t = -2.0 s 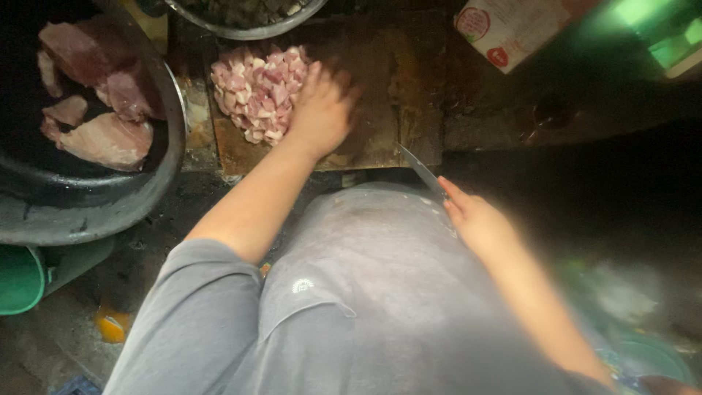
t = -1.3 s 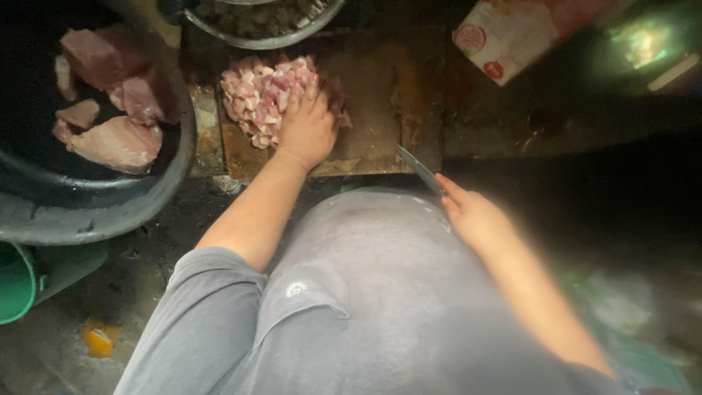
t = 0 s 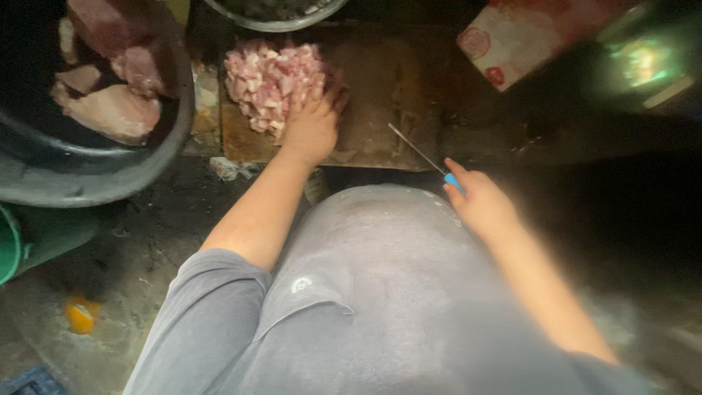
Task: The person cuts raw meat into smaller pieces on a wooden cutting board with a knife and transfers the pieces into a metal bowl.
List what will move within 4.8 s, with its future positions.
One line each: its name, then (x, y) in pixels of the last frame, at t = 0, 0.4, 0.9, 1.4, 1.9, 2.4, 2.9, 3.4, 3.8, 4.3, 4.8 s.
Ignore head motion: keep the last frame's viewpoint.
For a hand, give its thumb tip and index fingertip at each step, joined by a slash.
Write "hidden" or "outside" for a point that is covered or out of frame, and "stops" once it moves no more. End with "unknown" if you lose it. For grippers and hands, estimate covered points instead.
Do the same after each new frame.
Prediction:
knife with blue handle: (426, 157) (397, 152) (412, 141) (419, 156) (428, 157) (435, 148) (415, 159) (421, 155) (412, 157) (402, 152) (406, 164)
thin strip of raw meat: (68, 41) (68, 41) (68, 41) (41, 24) (6, 4) (373, 109) (378, 123) (387, 124) (376, 126) (379, 124) (382, 125)
left hand: (335, 119)/(345, 92) (329, 129)/(341, 93) (75, 71)/(24, 26) (81, 49)/(70, 30) (6, 25)/(23, 12) (372, 116)/(381, 103) (364, 126)/(365, 117) (370, 135)/(379, 123) (363, 133)/(363, 123) (367, 132)/(370, 130) (348, 118)/(356, 104)
right hand: (448, 190)/(450, 161) (413, 182)/(418, 160) (434, 172)/(438, 150) (437, 188)/(440, 166) (446, 188)/(450, 166) (445, 185)/(452, 176) (428, 187)/(428, 162) (434, 187)/(436, 163) (429, 189)/(427, 165) (417, 174)/(412, 152) (425, 190)/(419, 167)

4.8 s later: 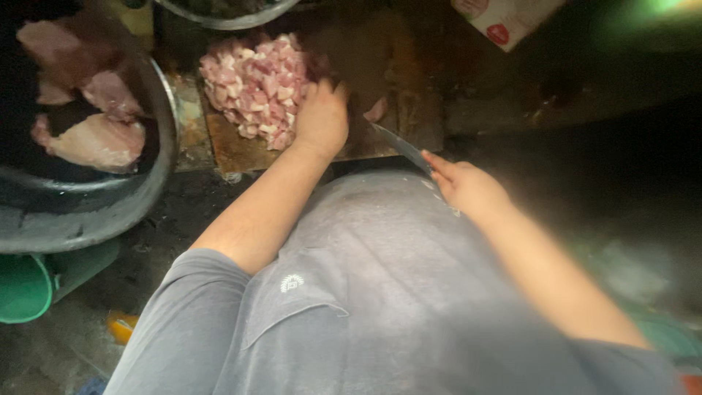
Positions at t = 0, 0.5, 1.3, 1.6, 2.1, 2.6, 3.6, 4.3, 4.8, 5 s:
knife with blue handle: (408, 150) (415, 135) (416, 148) (421, 138) (435, 135) (415, 134) (409, 128) (418, 132) (433, 132) (433, 131)
thin strip of raw meat: (376, 110) (379, 102) (388, 126) (388, 126) hidden hidden hidden hidden hidden hidden
small triangular piece of raw meat: (53, 90) (53, 90) (53, 90) (53, 90) (53, 90) (53, 90) hidden (262, 85) (364, 97) (363, 107)
left hand: (339, 108)/(345, 92) (379, 111)/(373, 111) (345, 106)/(343, 100) (356, 121)/(361, 104) (322, 112)/(334, 91) (320, 135)/(326, 119) (79, 91)/(49, 80) (284, 98)/(278, 81) (355, 119)/(374, 111) (352, 119)/(364, 106)
right hand: (432, 176)/(422, 151) (435, 163)/(432, 138) (442, 175)/(433, 150) (444, 175)/(442, 147) (455, 174)/(457, 145) (436, 168)/(435, 140) (428, 161)/(425, 130) (440, 164)/(437, 136) (449, 166)/(458, 143) (451, 170)/(457, 150)

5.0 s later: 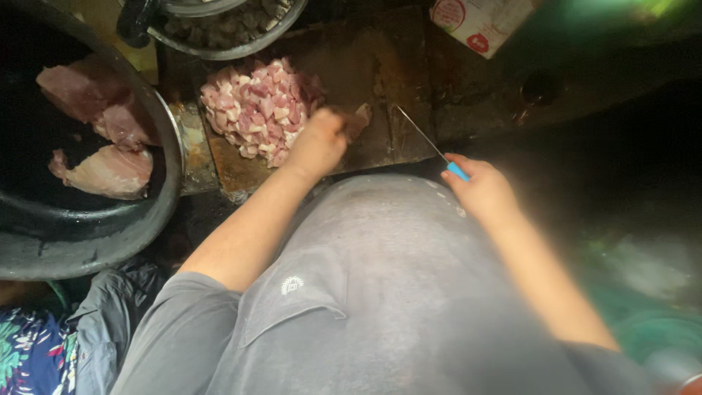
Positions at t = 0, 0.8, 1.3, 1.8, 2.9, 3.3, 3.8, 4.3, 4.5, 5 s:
knife with blue handle: (426, 138) (399, 142) (362, 116) (388, 118) (396, 121) (393, 145) (396, 146) (386, 146) (373, 136) (425, 155)
left hand: (347, 133)/(357, 120) (360, 131)/(360, 127) (362, 129)/(360, 123) (356, 128)/(358, 123) (356, 125)/(357, 119) (356, 131)/(354, 129) (356, 128)/(351, 126) (354, 130)/(349, 129) (354, 130)/(350, 129) (353, 123)/(343, 110)
right hand: (446, 174)/(451, 155) (427, 166)/(425, 158) (389, 141)/(389, 136) (414, 148)/(412, 139) (416, 145)/(418, 140) (417, 162)/(414, 164) (420, 161)/(421, 159) (411, 159)/(408, 164) (389, 144)/(389, 151) (455, 183)/(454, 177)

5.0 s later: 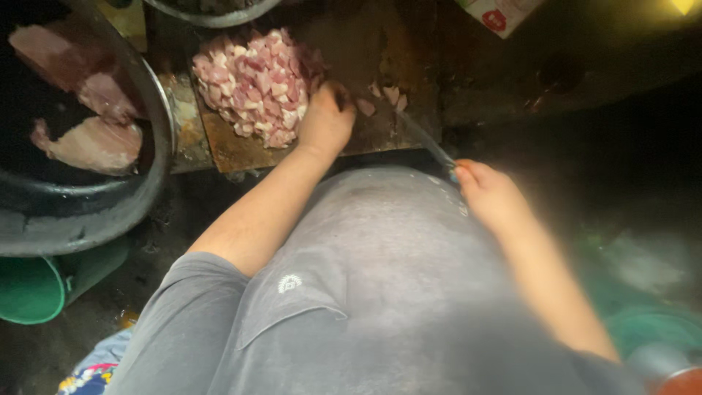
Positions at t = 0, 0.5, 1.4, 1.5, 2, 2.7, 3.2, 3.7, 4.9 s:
knife with blue handle: (428, 140) (462, 138) (407, 125) (407, 125) (405, 132) (409, 142) (419, 128) (424, 129) (369, 119)
small reddish scrap of raw meat: (41, 134) (41, 134) (34, 137) (36, 134) (41, 123) (15, 96) (181, 87) hidden (368, 113)
left hand: (352, 103)/(343, 89) (379, 110)/(386, 101) (28, 127)/(32, 145) (40, 125)/(52, 156) (40, 122)/(40, 130) (13, 87)/(5, 93) (192, 83)/(181, 77) (365, 121)/(375, 116) (363, 127)/(357, 121)
right hand: (458, 172)/(457, 165) (487, 175)/(487, 167) (439, 159)/(443, 150) (439, 160)/(443, 151) (436, 166)/(438, 157) (437, 173)/(439, 165) (445, 161)/(447, 154) (450, 165)/(449, 156) (399, 141)/(400, 132)

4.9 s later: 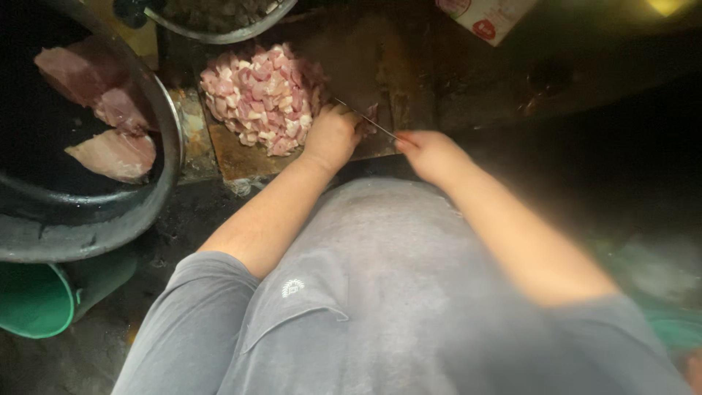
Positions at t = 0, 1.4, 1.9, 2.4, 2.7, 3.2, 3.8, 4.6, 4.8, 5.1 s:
knife with blue handle: (370, 122) (403, 133) (396, 132) (393, 129) (392, 129) (384, 128) (397, 125) (442, 146) stops
large pale slab of raw meat: (115, 155) (115, 155) (115, 155) (114, 149) (123, 151) (124, 149) (13, 131) (377, 87) (377, 88) (384, 87)
left hand: (365, 129)/(359, 124) (281, 128)/(281, 117) (264, 138)/(265, 120) (113, 133)/(69, 156) (100, 133)/(91, 143) (100, 138)/(84, 130) outside (358, 84)/(351, 67) (360, 102)/(348, 90) (378, 117)/(369, 92)
right hand: (399, 142)/(400, 134) (430, 160)/(432, 147) (424, 158)/(426, 145) (422, 157)/(425, 144) (420, 154)/(424, 141) (412, 152)/(415, 139) (426, 152)/(430, 138) (461, 173)/(463, 162) stops

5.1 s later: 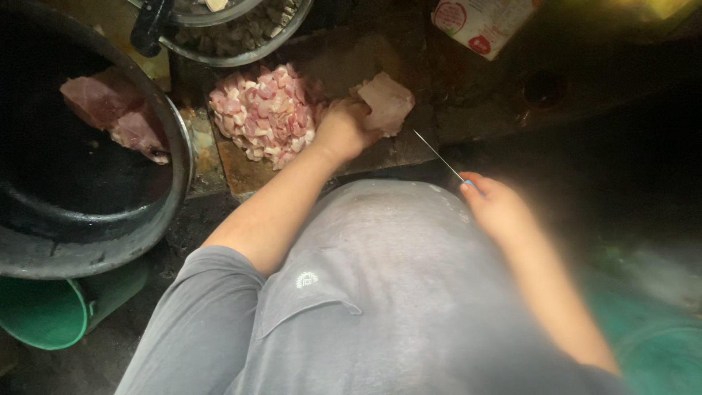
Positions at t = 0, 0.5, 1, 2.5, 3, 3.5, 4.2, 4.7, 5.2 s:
knife with blue handle: (442, 159) (440, 156) (442, 158) (411, 150) (431, 162) (411, 142) (402, 147) (412, 142) (395, 145)
large pale slab of raw meat: (383, 104) (367, 17) (380, 93) (375, 98) (380, 90) stops
left hand: (378, 133)/(369, 110) (343, 55)/(345, 48) (364, 141)/(369, 123) (350, 136)/(346, 123) (354, 102)/(380, 81) (352, 138)/(362, 119) (360, 138)/(352, 139) (343, 144)/(340, 143) (354, 141)/(349, 134)
right hand: (463, 187)/(463, 176) (465, 187)/(464, 177) (465, 187)/(464, 178) (437, 170)/(453, 180) (459, 184)/(472, 196) (440, 168)/(448, 171) (427, 167)/(437, 174) (435, 166)/(455, 172) (421, 166)/(441, 177)

